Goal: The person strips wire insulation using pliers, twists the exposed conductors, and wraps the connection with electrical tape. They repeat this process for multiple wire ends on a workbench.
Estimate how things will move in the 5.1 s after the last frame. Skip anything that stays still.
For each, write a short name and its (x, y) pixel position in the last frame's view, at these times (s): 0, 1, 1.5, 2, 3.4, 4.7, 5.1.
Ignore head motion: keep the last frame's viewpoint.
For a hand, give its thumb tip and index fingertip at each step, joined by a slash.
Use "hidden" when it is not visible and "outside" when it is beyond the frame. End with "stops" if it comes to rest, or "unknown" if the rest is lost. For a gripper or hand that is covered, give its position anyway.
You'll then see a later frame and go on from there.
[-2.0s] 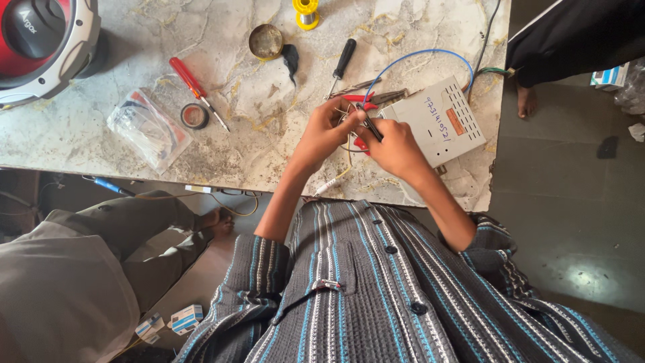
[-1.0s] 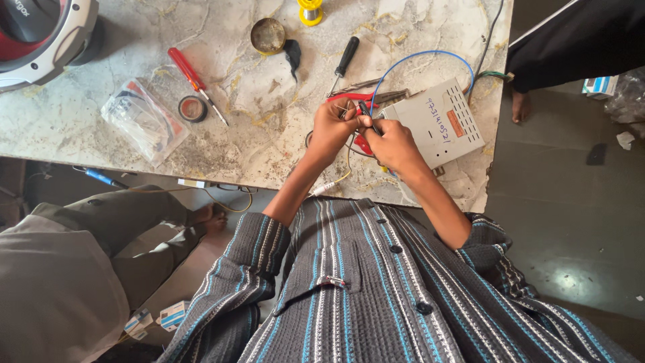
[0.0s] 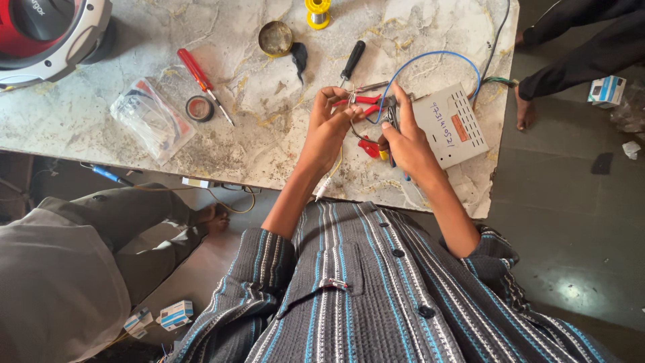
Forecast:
wire stripper with red and blue handles: (392, 117) (408, 114) (414, 118) (407, 119) (392, 138) (410, 84) (395, 64)
RCA cable with yellow and white plugs: (350, 133) (357, 140) (351, 137) (361, 154) (347, 155) (356, 140) (351, 142)
blue wire: (427, 52) (427, 52) (427, 52) (427, 52) (426, 49) (446, 48) (459, 51)
left hand: (351, 111)/(343, 94) (353, 120)/(355, 118) (363, 101)/(369, 107) (383, 108)/(383, 112) (382, 119)/(378, 124) (361, 107)/(352, 94) (348, 98)/(349, 101)
right hand: (386, 125)/(392, 94) (385, 110)/(384, 113) (393, 113)/(390, 114) (396, 111)/(391, 113) (380, 143)/(397, 154) (398, 81)/(395, 80) (381, 74)/(396, 51)

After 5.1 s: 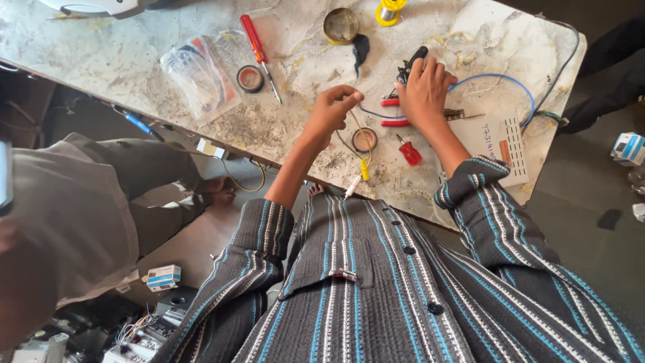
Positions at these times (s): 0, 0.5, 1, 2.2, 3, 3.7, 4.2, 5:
wire stripper with red and blue handles: (411, 75) (389, 29) (389, 29) (389, 29) (389, 29) (389, 29) (389, 29) hidden
RCA cable with yellow and white plugs: (351, 139) (343, 138) (322, 117) (317, 127) (324, 114) (323, 119) (323, 123) (320, 123)
blue wire: (474, 77) (470, 70) (448, 74) (442, 38) (457, 42) (455, 44) (454, 37) (442, 38)
black electrical tape roll: (364, 140) (365, 136) (370, 107) (354, 83) (354, 83) (354, 83) (347, 74) (340, 68)
left hand: (358, 95)/(359, 99) (351, 88)/(352, 91) (335, 70)/(340, 78) (334, 98)/(336, 89) (331, 61)/(330, 70) (342, 81)/(340, 76) (333, 79)/(334, 80) (338, 73)/(334, 85)
right hand: (397, 82)/(416, 64) (376, 149)/(366, 137) (378, 111)/(381, 110) (350, 89)/(347, 88) (356, 88)/(355, 91) (349, 76)/(350, 79) (369, 90)/(363, 76) (366, 85)/(357, 75)

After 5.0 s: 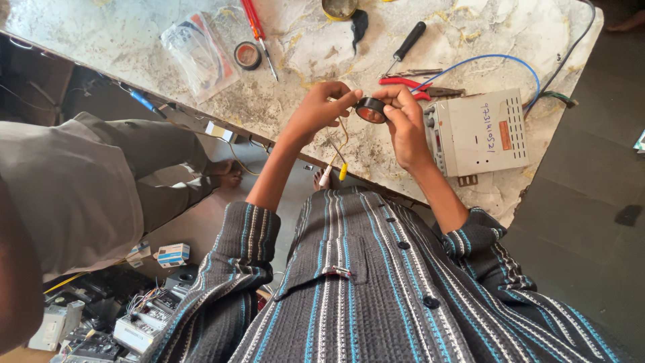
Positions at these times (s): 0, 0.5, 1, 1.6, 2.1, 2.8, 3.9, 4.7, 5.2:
RCA cable with yellow and white plugs: (339, 143) (335, 148) (334, 149) (335, 150) (337, 152) (335, 153) (330, 156) (326, 163) (323, 165)
blue wire: (468, 59) (466, 55) (465, 55) (465, 58) (465, 58) (465, 62) (461, 61) (453, 59) (451, 60)
black electrical tape roll: (371, 111) (363, 113) (383, 117) (374, 129) (373, 134) (372, 136) (362, 138) (355, 134) (350, 135)
left hand: (358, 94)/(353, 104) (351, 99)/(353, 109) (355, 99)/(351, 108) (350, 123)/(347, 111) (349, 124)/(350, 120) (347, 129)/(350, 131) (344, 134)/(343, 134) stops
right hand: (387, 107)/(378, 96) (377, 112)/(374, 101) (393, 111)/(392, 101) (377, 131)/(380, 122) (373, 141)/(377, 131) (374, 145)/(380, 135) (362, 151)/(373, 143) (359, 145)/(367, 140) (360, 140)/(368, 136)

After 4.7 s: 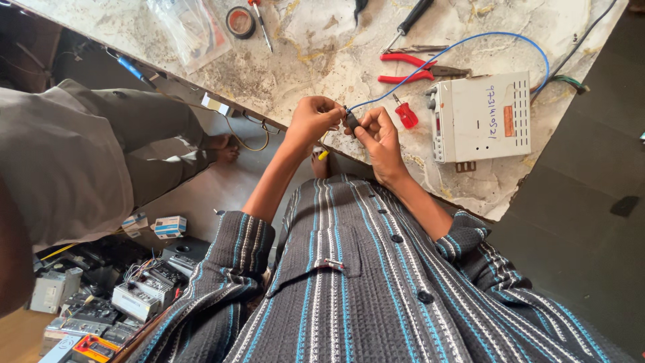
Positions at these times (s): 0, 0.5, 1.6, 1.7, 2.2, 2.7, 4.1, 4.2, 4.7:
RCA cable with yellow and white plugs: (321, 146) (317, 148) (327, 136) (323, 135) (322, 144) (327, 140) (352, 138) stops
blue wire: (463, 40) (460, 43) (463, 55) (463, 54) (463, 55) (463, 57) (465, 51) (464, 54) (462, 49)
black electrical tape roll: (352, 122) (351, 121) (345, 83) (345, 83) (349, 83) (354, 79) (382, 110) (379, 124) (381, 137)
left hand: (343, 109)/(342, 113) (340, 112)/(340, 112) (336, 94)/(335, 96) (337, 91)/(334, 94) (344, 91)/(342, 91) (345, 91)/(347, 89) (365, 94)/(372, 100) (369, 93)/(376, 99) (384, 101)/(390, 109)
right hand: (356, 129)/(365, 125) (357, 125)/(366, 121) (353, 92)/(361, 77) (353, 92)/(361, 77) (355, 91)/(361, 79) (359, 88)/(357, 65) (381, 127)/(388, 91) (375, 141)/(380, 109) (382, 116)/(388, 104)

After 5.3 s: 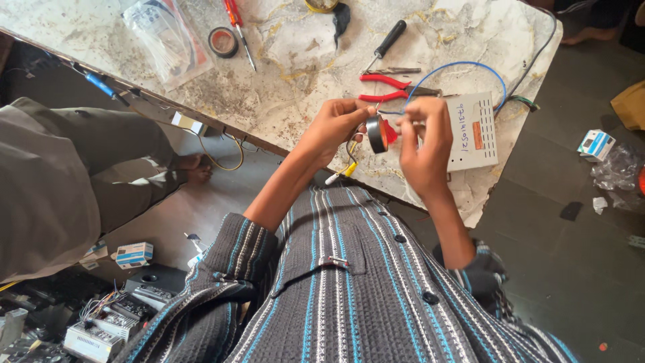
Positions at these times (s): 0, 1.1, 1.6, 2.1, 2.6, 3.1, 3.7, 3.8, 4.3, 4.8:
RCA cable with yellow and white plugs: (350, 148) (355, 154) (350, 154) (344, 160) (338, 165) (340, 164) (366, 162) (364, 163) (368, 157) (360, 161)
black electrical tape roll: (377, 134) (377, 104) (377, 103) (380, 120) (382, 125) (389, 136) (399, 156) (397, 157) (403, 155) (402, 152)
left hand: (373, 109)/(378, 116) (375, 125)/(374, 124) (372, 121)/(352, 106) (377, 126)/(378, 118) (367, 118)/(364, 114) (369, 125)/(368, 124) (380, 127)/(394, 135) (381, 126)/(395, 135) (381, 130)/(381, 134) (381, 131)/(389, 127)
right hand: (399, 122)/(402, 111) (387, 106)/(385, 112) (390, 118)/(385, 109) (388, 111)/(396, 94) (377, 140)/(394, 122) (386, 150)/(402, 137) (403, 176)/(417, 169) stops

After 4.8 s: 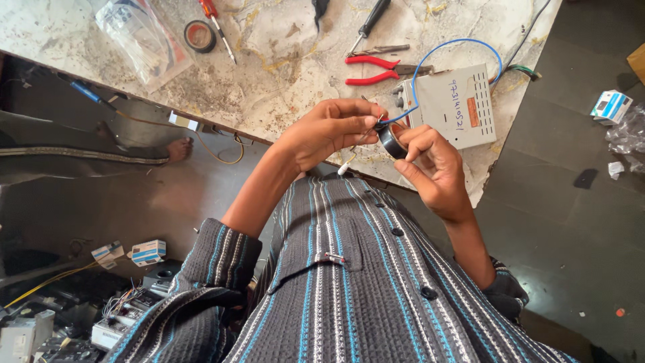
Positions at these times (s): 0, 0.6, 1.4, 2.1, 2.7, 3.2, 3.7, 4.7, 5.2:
RCA cable with yellow and white plugs: (352, 153) (342, 165) (354, 137) (358, 138) (356, 144) (355, 150) (352, 149) (346, 148) (342, 150)
blue wire: (439, 45) (442, 46) (448, 45) (452, 41) (452, 43) (452, 42) (455, 44) (465, 39) (454, 39)
black electrical tape roll: (394, 141) (392, 138) (392, 81) (388, 81) (378, 96) (382, 92) (377, 97) (380, 127) (389, 130)
left hand: (371, 121)/(379, 115) (378, 118)/(378, 113) (374, 113)/(374, 103) (372, 105)/(372, 102) (359, 111)/(360, 105) (373, 108)/(372, 110) (365, 105)/(364, 105) (370, 120)/(368, 117) (371, 116)/(370, 120)
right hand: (397, 166)/(412, 160) (396, 157)/(410, 155) (397, 109)/(427, 79) (388, 100)/(409, 88) (380, 102)/(386, 98) (381, 121)/(384, 103) (377, 117)/(381, 104) (390, 107)/(398, 96) (382, 141)/(409, 113)

